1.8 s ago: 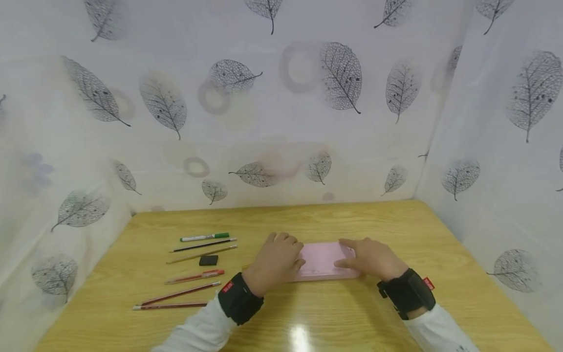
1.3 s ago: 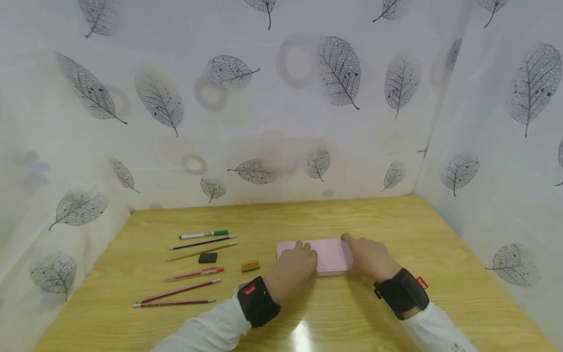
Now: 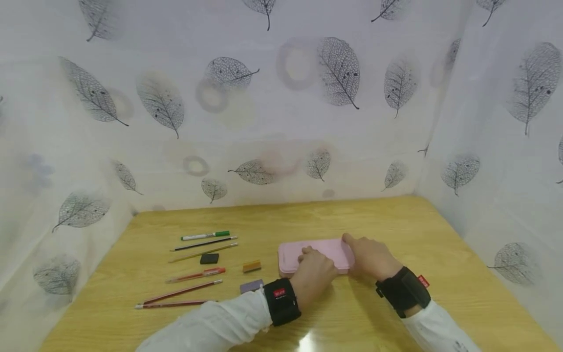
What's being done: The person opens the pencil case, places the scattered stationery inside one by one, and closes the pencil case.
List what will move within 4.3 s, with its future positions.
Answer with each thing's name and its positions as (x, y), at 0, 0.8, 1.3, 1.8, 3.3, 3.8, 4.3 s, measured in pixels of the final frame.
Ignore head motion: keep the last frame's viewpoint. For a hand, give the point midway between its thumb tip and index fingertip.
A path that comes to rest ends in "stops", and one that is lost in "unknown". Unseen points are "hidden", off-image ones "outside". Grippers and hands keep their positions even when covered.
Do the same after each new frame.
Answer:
pink pencil case: (317, 256) (318, 255) (317, 255) (318, 254) (319, 251) (317, 245) (317, 243)
left hand: (318, 265) (322, 264) (323, 264) (323, 268) (312, 228) (312, 213) (301, 215)
right hand: (346, 260) (348, 256) (347, 256) (349, 253) (354, 246) stops

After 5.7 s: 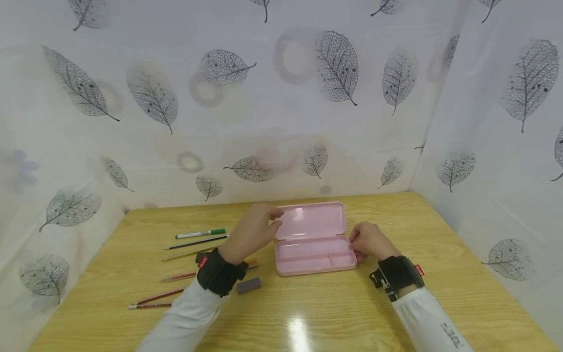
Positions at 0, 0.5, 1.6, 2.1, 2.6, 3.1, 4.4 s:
purple eraser: (249, 286) (249, 286) (253, 283) (254, 282) (257, 279) (267, 246) (297, 255)
left hand: (283, 219) (260, 230) (255, 283) (255, 285) (258, 281) (270, 251) (297, 259)

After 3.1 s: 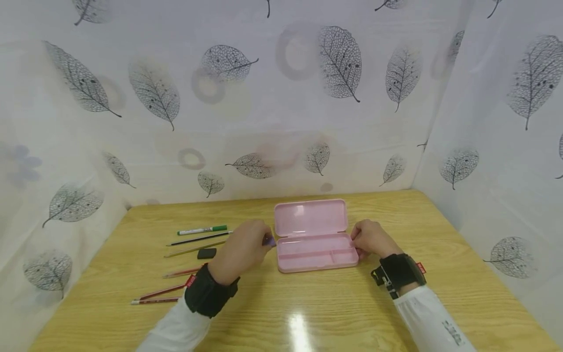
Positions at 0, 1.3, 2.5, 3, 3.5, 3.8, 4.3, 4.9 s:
purple eraser: (269, 242) (299, 252) (299, 261) (293, 263) stops
left hand: (272, 248) (299, 256) (299, 263) (295, 257) unknown

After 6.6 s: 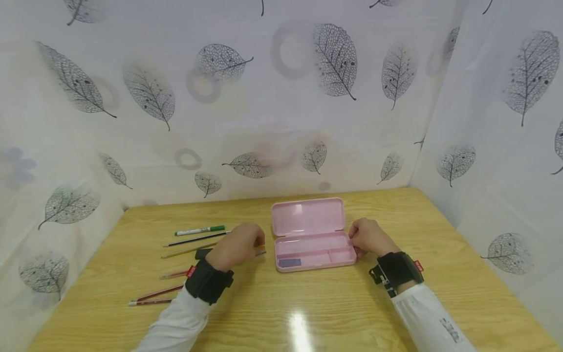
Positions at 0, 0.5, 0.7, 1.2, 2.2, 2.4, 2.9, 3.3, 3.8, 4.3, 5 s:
orange eraser: (259, 250) (281, 241) (295, 239) (311, 249) (316, 259) (316, 259) (315, 260) (311, 260) stops
left hand: (263, 250) (284, 243) (298, 242) (314, 252) (318, 262) (317, 263) (317, 263) (314, 254) (293, 242) (237, 253) (195, 292)

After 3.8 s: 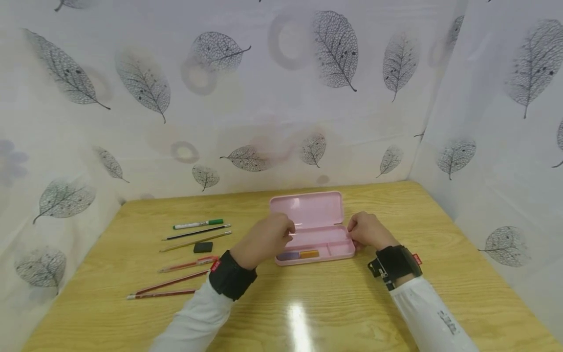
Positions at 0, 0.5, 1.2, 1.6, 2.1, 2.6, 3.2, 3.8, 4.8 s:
red striped pencil: (169, 294) (169, 294) (169, 294) (190, 291) (192, 292) (194, 287) (208, 280) (257, 239) (326, 213)
left hand: (292, 236) (236, 247) (194, 287) (187, 294) (190, 295) (196, 291) (208, 286) (255, 244) (324, 218)

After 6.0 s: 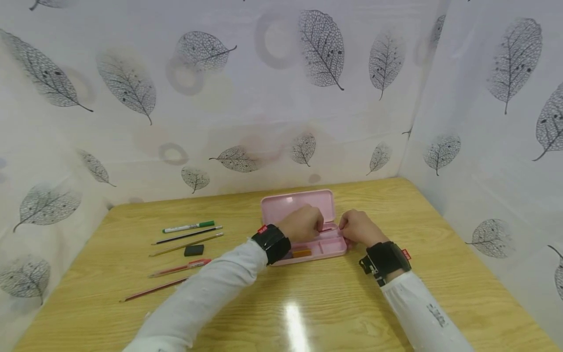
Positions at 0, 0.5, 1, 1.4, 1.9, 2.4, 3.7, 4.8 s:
red striped pencil: (323, 231) (322, 237) hidden hidden hidden hidden (302, 244) (302, 244)
left hand: (318, 234) (315, 237) (316, 239) (316, 237) (317, 231) (299, 226) (206, 218) (192, 274)

